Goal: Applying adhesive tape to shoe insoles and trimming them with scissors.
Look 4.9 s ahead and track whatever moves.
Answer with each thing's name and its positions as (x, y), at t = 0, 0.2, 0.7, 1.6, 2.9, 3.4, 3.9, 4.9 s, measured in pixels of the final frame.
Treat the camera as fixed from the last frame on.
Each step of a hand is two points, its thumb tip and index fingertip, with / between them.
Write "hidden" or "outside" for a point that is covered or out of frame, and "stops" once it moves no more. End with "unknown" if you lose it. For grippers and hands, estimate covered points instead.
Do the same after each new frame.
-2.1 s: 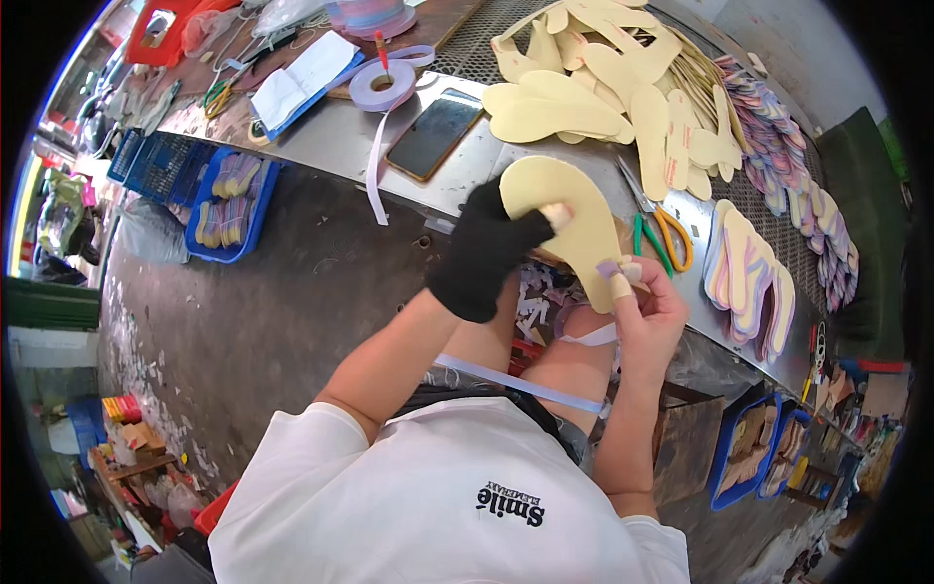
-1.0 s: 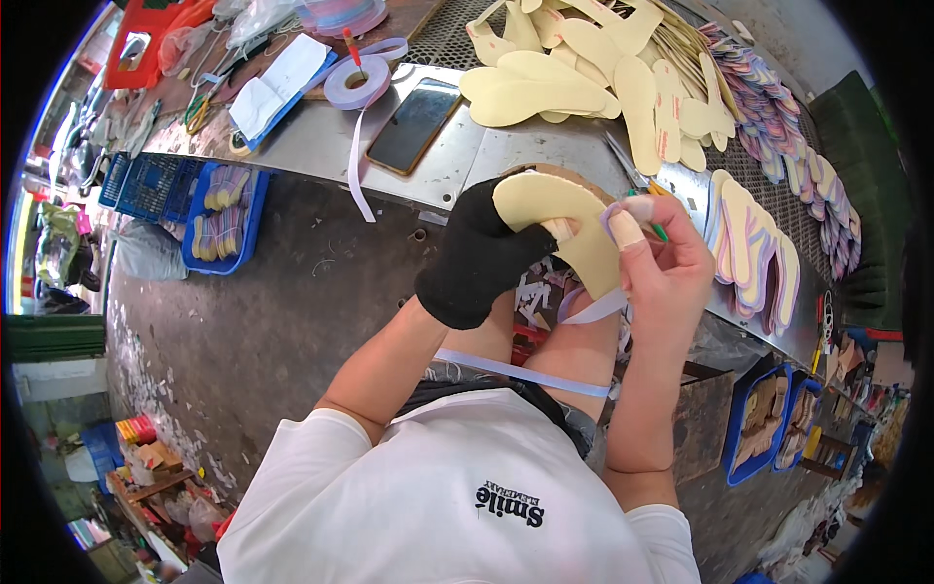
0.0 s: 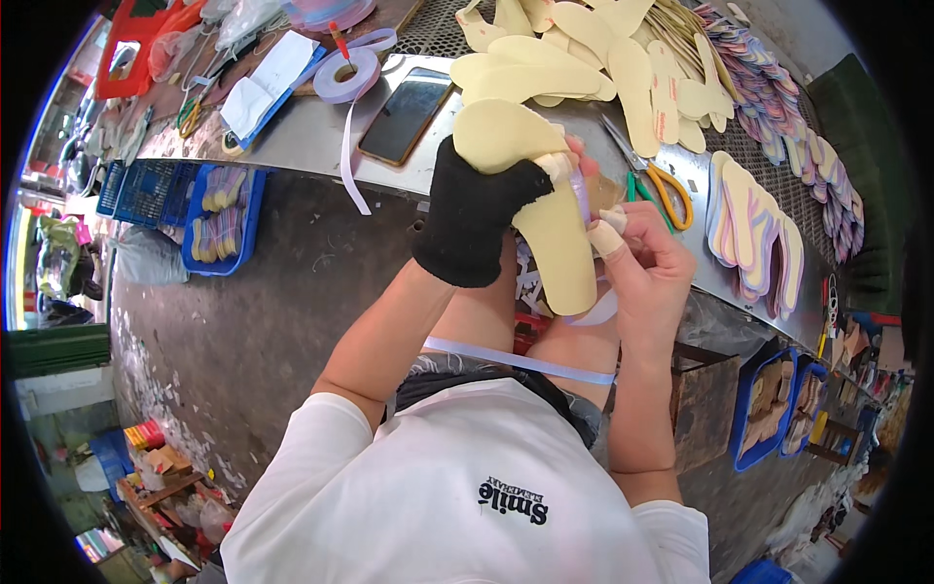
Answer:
pale yellow insole: (544, 204) (550, 205) (485, 145) (505, 152) (546, 152) (554, 185) (553, 238) (513, 286)
lavender adhesive tape strip: (582, 200) (590, 192) (539, 170) (555, 187) (582, 192) (588, 231) (582, 244) (597, 238)
left hand: (555, 164)/(562, 144) (571, 154)/(572, 131) (512, 125)/(534, 126) (533, 119)/(552, 132) (567, 148)/(565, 147) (565, 195)/(564, 176) (528, 244)/(549, 195) (549, 264)/(558, 258)
right hand: (595, 232)/(602, 229) (592, 223)/(594, 221) (574, 221)/(576, 213) (588, 238)/(588, 232) (571, 218)/(578, 222) (591, 174)/(586, 174) (580, 264)/(589, 246) (633, 282)/(640, 272)

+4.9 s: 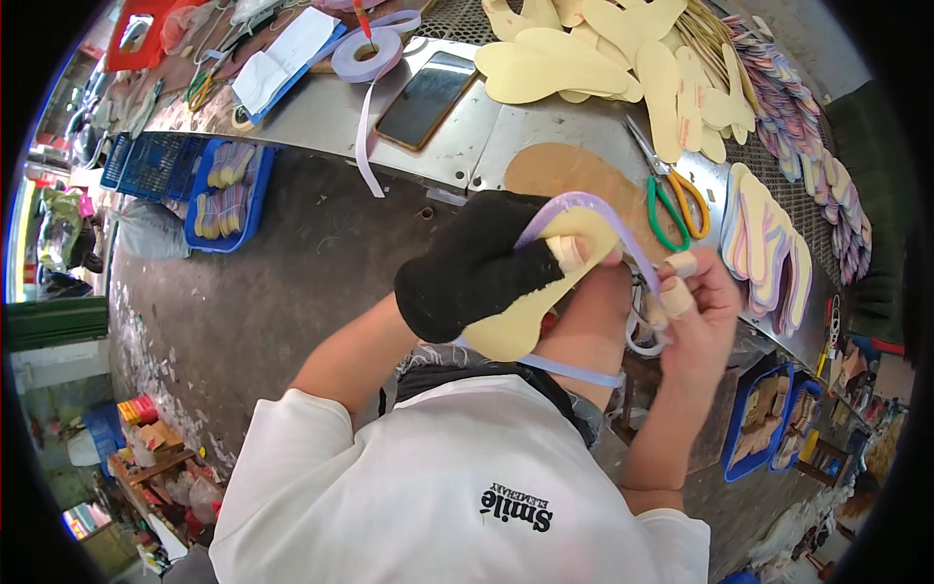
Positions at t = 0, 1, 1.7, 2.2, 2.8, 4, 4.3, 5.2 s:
pale yellow insole: (540, 285) (575, 219) (522, 164) (506, 256) (537, 220) (560, 205) (561, 190) (595, 256)
lavender adhesive tape strip: (628, 241) (599, 200) (576, 207) (562, 253) (577, 203) (632, 309) stops
scissors with green and orange handles: (661, 177) (661, 177) (661, 177) (665, 177) (614, 326) (670, 190) stops
left hand: (583, 265)/(586, 259) (617, 149)/(609, 145) (549, 148)/(560, 152) (514, 195)/(532, 216) (527, 159)/(541, 182) (581, 191)/(577, 191) (591, 194)/(589, 194) (604, 235)/(608, 220)
right hand: (658, 289)/(665, 279) (592, 225)/(592, 221) (593, 229)/(592, 225) (685, 218)/(696, 200) (590, 354)/(610, 323) (633, 242)/(631, 261) (611, 248)/(621, 267) (645, 209)/(650, 226)

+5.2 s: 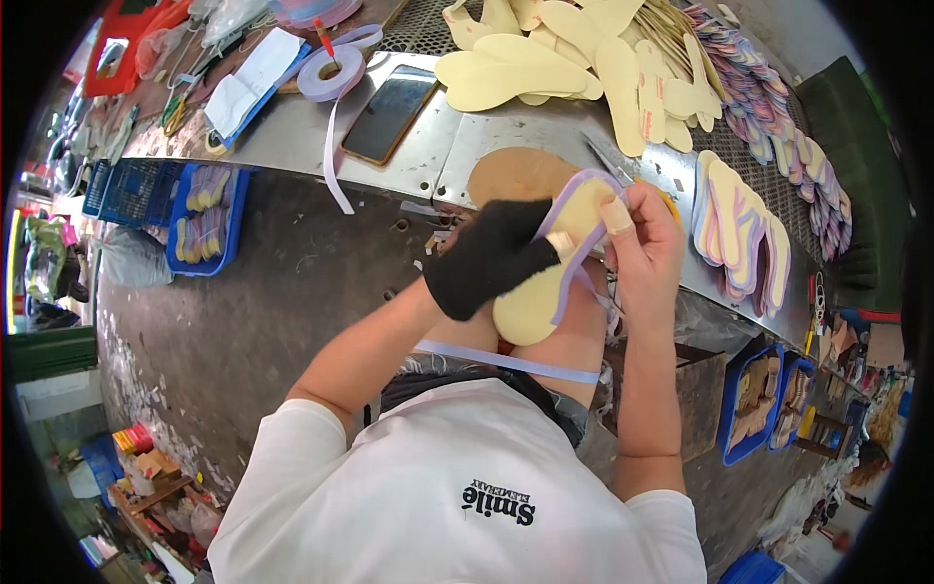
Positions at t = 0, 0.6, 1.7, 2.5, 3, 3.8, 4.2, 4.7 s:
pale yellow insole: (558, 255) (555, 262) (561, 292) (562, 294) (611, 206) (746, 211) (731, 211) (731, 211)
pale yellow insole: (515, 80) (515, 80) (515, 80) (515, 80) (515, 80) (515, 80) (517, 67) (536, 146)
lavender adhesive tape strip: (590, 286) (590, 286) (590, 286) (590, 286) (564, 280) (508, 216) (498, 233) (465, 218)
left hand: (564, 234)/(569, 219) (567, 181)/(565, 196) (572, 225)/(575, 241) (582, 224)/(573, 238) (549, 205)/(559, 232) (487, 133)/(493, 139) (492, 171)/(493, 177) (458, 123)/(467, 117)
right hand: (603, 206)/(610, 221) (577, 247)/(578, 256) (610, 203)/(605, 215) (612, 200)/(606, 217) (631, 232)/(631, 217) (691, 176)/(694, 164) (554, 93)/(554, 61) (602, 165)/(602, 117)

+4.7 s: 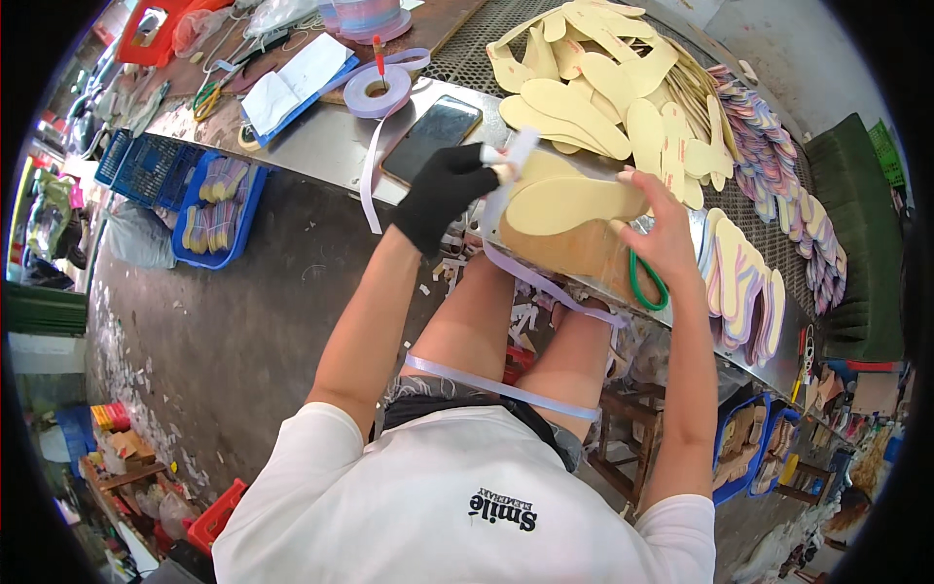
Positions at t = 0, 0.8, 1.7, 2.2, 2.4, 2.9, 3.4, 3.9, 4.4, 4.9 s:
pale yellow insole: (575, 201) (591, 180) (591, 259) (579, 233) (576, 241) (586, 247) (588, 251) (584, 265) (572, 248) (600, 232)
lavender adhesive tape strip: (499, 257) (531, 236) (595, 206) (677, 290) (646, 274) (651, 262) (629, 253) (623, 252) (604, 251) (633, 233)
left hand: (501, 167)/(508, 161) (537, 145)/(541, 145) (567, 229)/(563, 226) (543, 216)/(550, 170) (541, 221)/(545, 144) (579, 244)/(575, 221) (588, 262)/(585, 233) (599, 263)/(603, 236) (601, 229)/(602, 210) (602, 220)/(609, 199)
right hand: (622, 219)/(628, 175) (612, 216)/(624, 198) (622, 221)/(620, 211) (683, 291)/(684, 282) (642, 287)/(638, 280) (648, 274)/(647, 261) (632, 255)/(629, 247) (613, 263)/(620, 261) (608, 271)/(614, 267) (606, 266)/(610, 263)

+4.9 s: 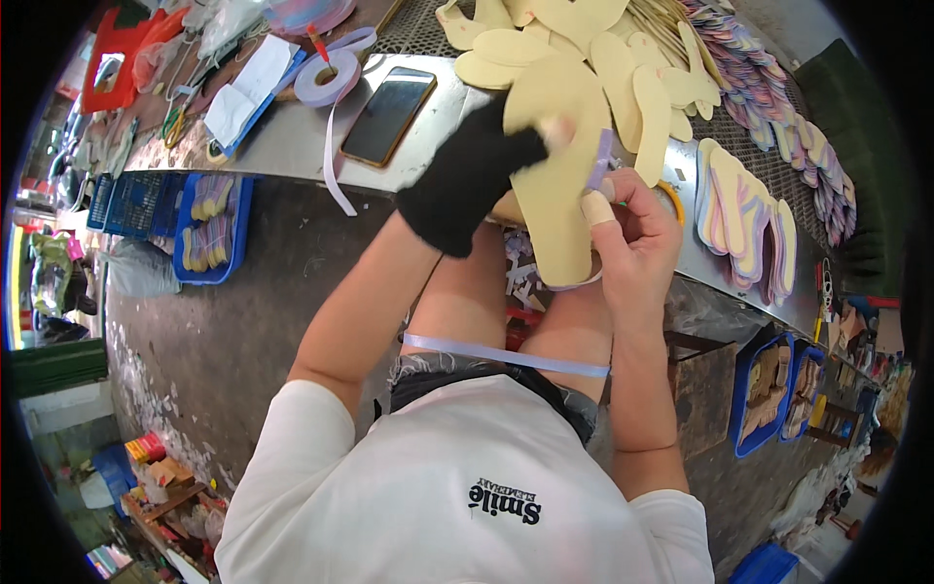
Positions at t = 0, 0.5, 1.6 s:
pale yellow insole: (559, 168) (487, 152) (492, 157)
lavender adhesive tape strip: (600, 164) (528, 180) (533, 207)
left hand: (560, 154)/(569, 132) (511, 140)/(534, 138) (525, 148)/(527, 138)
right hand: (578, 206)/(582, 203) (566, 227)/(562, 221) (555, 249)/(554, 247)

